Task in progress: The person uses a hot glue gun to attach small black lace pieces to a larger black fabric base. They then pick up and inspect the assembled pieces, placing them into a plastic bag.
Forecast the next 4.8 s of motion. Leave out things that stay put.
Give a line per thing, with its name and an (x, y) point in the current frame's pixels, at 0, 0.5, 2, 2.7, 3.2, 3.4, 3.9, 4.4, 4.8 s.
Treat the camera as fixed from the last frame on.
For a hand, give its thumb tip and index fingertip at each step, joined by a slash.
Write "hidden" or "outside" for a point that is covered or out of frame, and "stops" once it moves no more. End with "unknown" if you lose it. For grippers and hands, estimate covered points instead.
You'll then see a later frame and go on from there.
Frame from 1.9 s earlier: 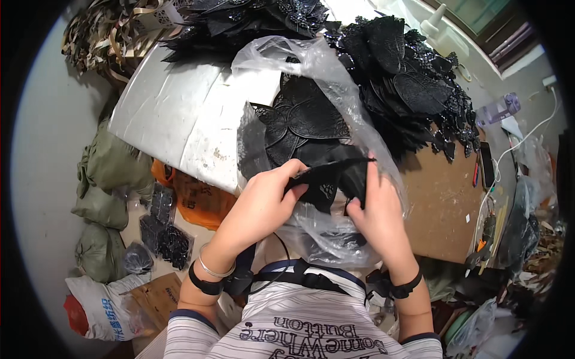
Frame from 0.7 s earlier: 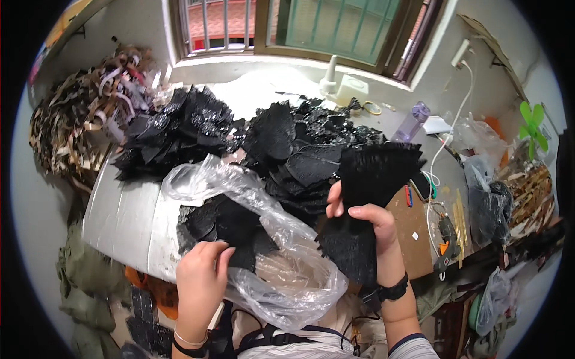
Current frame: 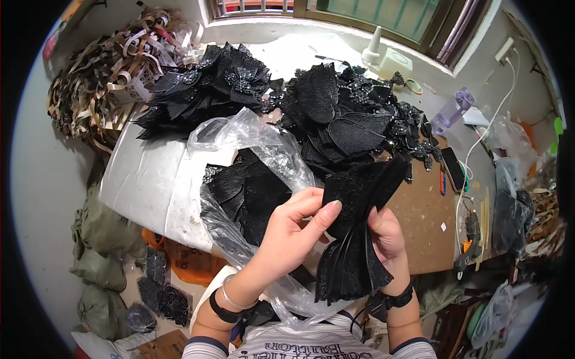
clear plastic bag: (261, 206) (261, 206) (257, 217) (265, 226) (269, 230) (268, 233) (275, 201) (285, 225) (267, 231)
stack of black lace pieces: (358, 224) (357, 213) (304, 229) (347, 240) (339, 224) (338, 219) (373, 204) (350, 56) (327, 106)
left hand: (342, 211)/(343, 207) (323, 197)/(329, 197) (231, 188)/(228, 181) (262, 218)/(267, 189) (285, 211)/(278, 177) (261, 185)/(282, 196) (213, 128)/(223, 144) (256, 205)/(256, 209) (244, 226)/(234, 204)
right hand: (377, 208)/(346, 194) (385, 183)/(353, 186) (300, 226)/(299, 199) (341, 241)/(325, 210) (330, 223)/(322, 193) (332, 211)/(324, 192) (383, 236)/(360, 224) (353, 65)/(354, 40) (375, 160)/(367, 95)

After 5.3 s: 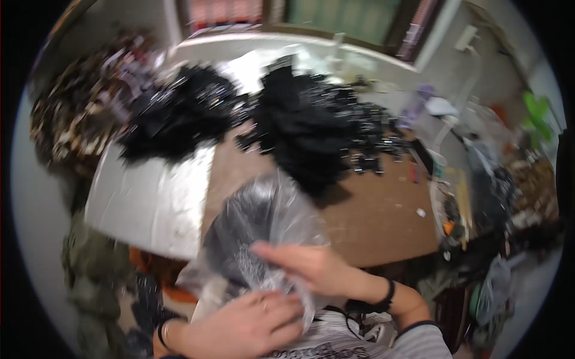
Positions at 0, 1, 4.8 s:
clear plastic bag: (261, 242) (446, 61) hidden
left hand: (286, 332)/(298, 320) (299, 238)/(302, 233) (247, 139)/(266, 120)
right hand: (297, 272)/(281, 259) (488, 74)/(488, 56) unknown

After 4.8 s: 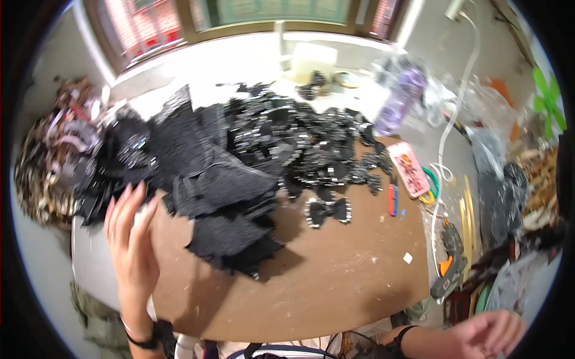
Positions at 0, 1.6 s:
left hand: (149, 229)/(161, 204) (245, 281)/(235, 236)

